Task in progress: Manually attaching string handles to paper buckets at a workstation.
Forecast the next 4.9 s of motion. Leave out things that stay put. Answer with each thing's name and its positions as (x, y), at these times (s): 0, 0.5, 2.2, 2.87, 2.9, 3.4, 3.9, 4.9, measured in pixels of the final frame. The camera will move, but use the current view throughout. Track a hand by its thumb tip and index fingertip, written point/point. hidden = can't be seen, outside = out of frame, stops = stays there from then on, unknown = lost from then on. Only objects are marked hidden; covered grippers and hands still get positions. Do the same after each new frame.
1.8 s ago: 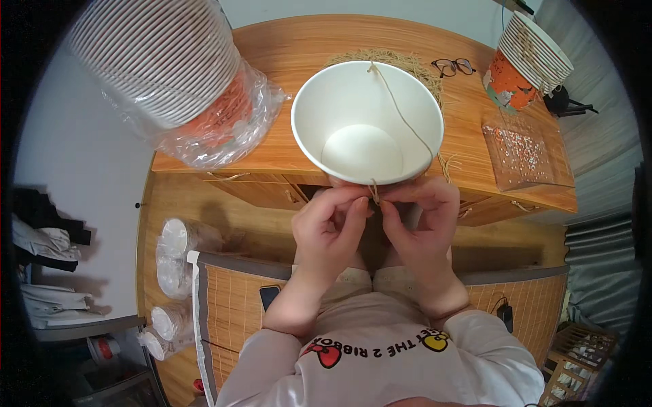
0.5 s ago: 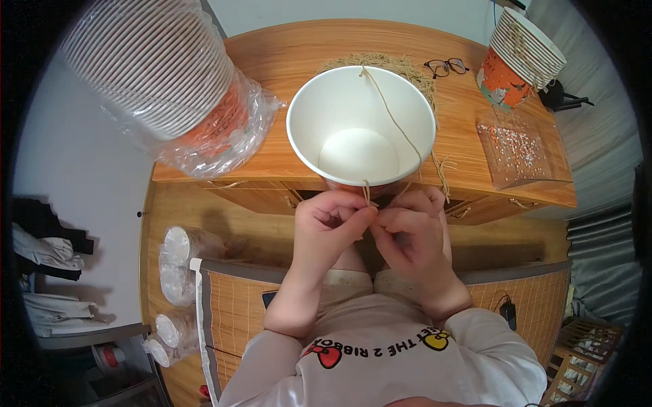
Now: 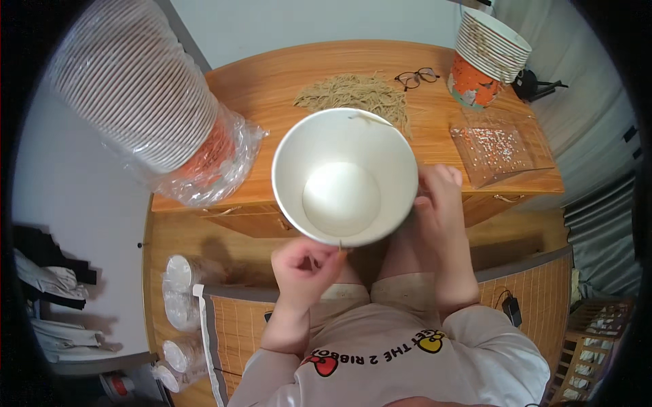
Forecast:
orange paper bucket with white interior: (344, 178) (392, 205) (491, 25) (498, 30) stops
piece of tan twine: (382, 122) (428, 118) hidden hidden hidden hidden hidden hidden
piece of tan twine: hidden hidden hidden (401, 158) (402, 159) (464, 379) (364, 281) (299, 195)
left hand: (336, 249)/(330, 251) (319, 307)/(305, 294) unknown
right hand: (401, 198)/(409, 174) (442, 160)/(429, 107) (515, 37)/(522, 40) (396, 201)/(393, 189) (398, 201)/(394, 190) (476, 363)/(475, 373) (369, 290)/(366, 278) (320, 198)/(306, 178)

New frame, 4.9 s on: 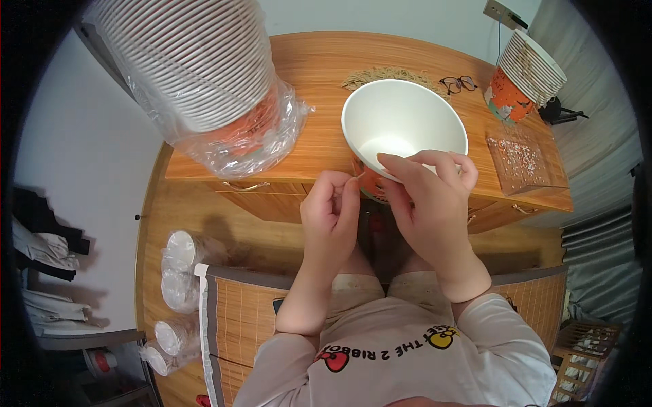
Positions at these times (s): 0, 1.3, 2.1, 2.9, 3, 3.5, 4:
piece of tan twine: (358, 177) (386, 183) (399, 215) (407, 218) (410, 222) (407, 217) (394, 207)
left hand: (351, 181)/(352, 189) (382, 186)/(380, 188) (397, 208)/(404, 199) (399, 215)/(399, 205) (400, 214)/(399, 205) (399, 217)/(397, 204) (394, 214)/(391, 203)
right hand: (389, 182)/(384, 159) (403, 198)/(395, 173) (405, 245)/(422, 240) (404, 239)/(419, 232) (407, 233)/(425, 228) (413, 224)/(421, 219) (417, 214)/(413, 206)

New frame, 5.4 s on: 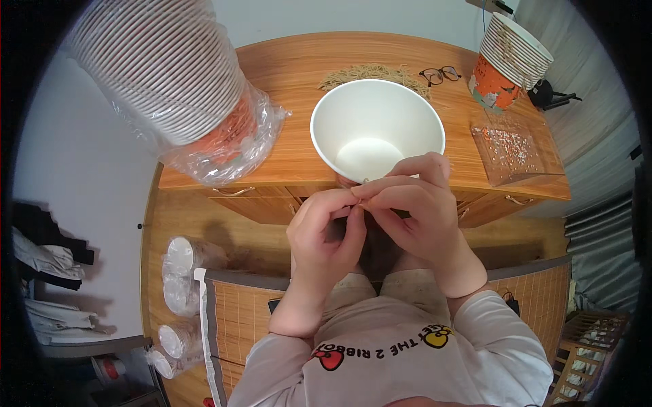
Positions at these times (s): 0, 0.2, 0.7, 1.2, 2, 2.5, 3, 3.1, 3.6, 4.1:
piece of tan twine: (361, 201) (362, 203) (366, 205) (370, 207) (377, 207) (383, 204) (376, 207) (377, 206) (378, 210) (372, 222)
left hand: (357, 205)/(353, 193) (358, 208)/(353, 197) (359, 204)/(355, 198) (363, 205)/(359, 199) (374, 204)/(366, 200) (375, 206)/(371, 202) (369, 205)/(369, 198) (371, 206)/(370, 201) (371, 212)/(369, 205) (371, 205)/(374, 200)
right hand: (370, 205)/(372, 202) (375, 207)/(370, 197) (377, 205)/(373, 188) (381, 204)/(378, 189) (383, 210)/(391, 196) (398, 206)/(413, 202) (385, 212)/(407, 200) (383, 212)/(405, 199) (382, 214)/(403, 201) (380, 221)/(394, 209)

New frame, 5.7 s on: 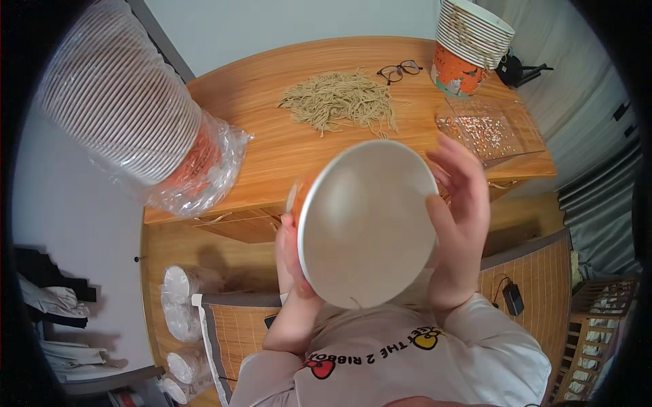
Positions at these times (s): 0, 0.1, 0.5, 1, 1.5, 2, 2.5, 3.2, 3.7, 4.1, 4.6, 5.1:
orange paper bucket with white interior: (363, 223) (364, 234) (361, 246) (364, 248) (365, 246) (333, 224) (310, 185) (337, 246) (332, 146) (324, 147) stops
piece of tan twine: (356, 302) (359, 311) (361, 322) (343, 322) (329, 321) (312, 312) (322, 282) (354, 236) (337, 163) (339, 162) (372, 168) (385, 148)
left hand: (277, 217)/(318, 188) (312, 281)/(300, 223) (336, 271)/(301, 230) (284, 284)/(310, 218) (277, 268)/(306, 214) (271, 265)/(276, 205) (294, 251)/(237, 210) (269, 228)/(259, 187) (351, 263)/(353, 255) (357, 238)/(366, 233) (346, 260)/(337, 233) (361, 278)/(360, 262)
right hand: (432, 186)/(443, 150) (410, 185)/(410, 157) (410, 186)/(404, 174) (421, 192)/(409, 180) (413, 184)/(410, 178) (501, 122)/(503, 120) (337, 291)/(332, 272) (447, 257)/(436, 254) (349, 244)/(356, 243) (346, 229)/(345, 228) (396, 205)/(389, 212) (408, 197)/(416, 185)

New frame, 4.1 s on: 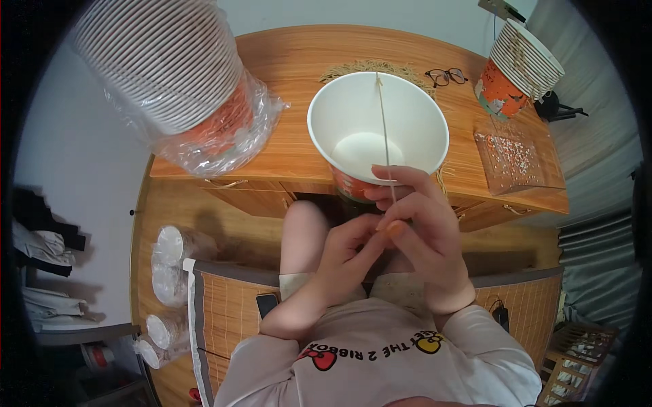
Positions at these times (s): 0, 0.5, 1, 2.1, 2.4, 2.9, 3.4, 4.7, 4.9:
piece of tan twine: (387, 153) (424, 167) (445, 152) (436, 139) stops
left hand: (386, 234)/(393, 230) (385, 258)/(380, 227) (399, 279)/(394, 261) (387, 236)/(382, 228) (376, 209)/(368, 211) (374, 200)/(364, 203) (377, 199)/(369, 198) (373, 202)/(374, 190) (375, 201)/(375, 191)
right hand: (388, 225)/(387, 223) (435, 210)/(427, 215) (444, 204)/(455, 194) (388, 230)/(408, 210) (409, 211)/(427, 188) (420, 198)/(428, 183) (405, 196)/(384, 170) (384, 211)/(392, 201) (385, 217)/(396, 205)

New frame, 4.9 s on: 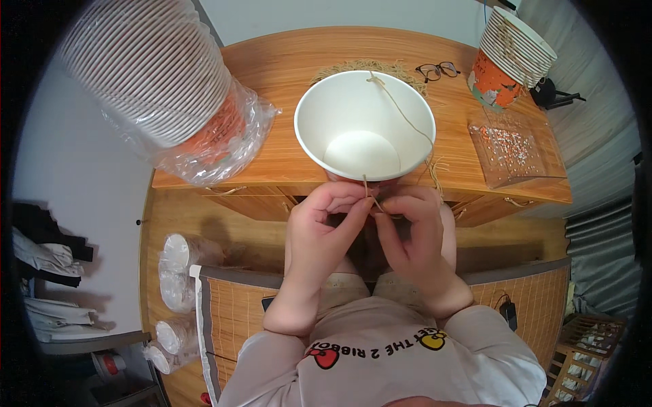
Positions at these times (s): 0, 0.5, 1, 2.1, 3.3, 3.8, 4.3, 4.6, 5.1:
piece of tan twine: (421, 133) (419, 135) (419, 136) (407, 131) stops
left hand: (364, 201)/(364, 190) (364, 197)/(361, 191) (364, 200)/(359, 187) (355, 194)/(347, 183) (351, 195)/(345, 184) (352, 195)/(348, 184) stops
right hand: (376, 216)/(384, 204) (375, 220)/(383, 210) (380, 211)/(383, 196) (370, 188)/(383, 186) (365, 191)/(367, 193) (372, 183)/(417, 194) (371, 194)/(372, 194) (373, 192)/(384, 198) (384, 191)/(416, 205)

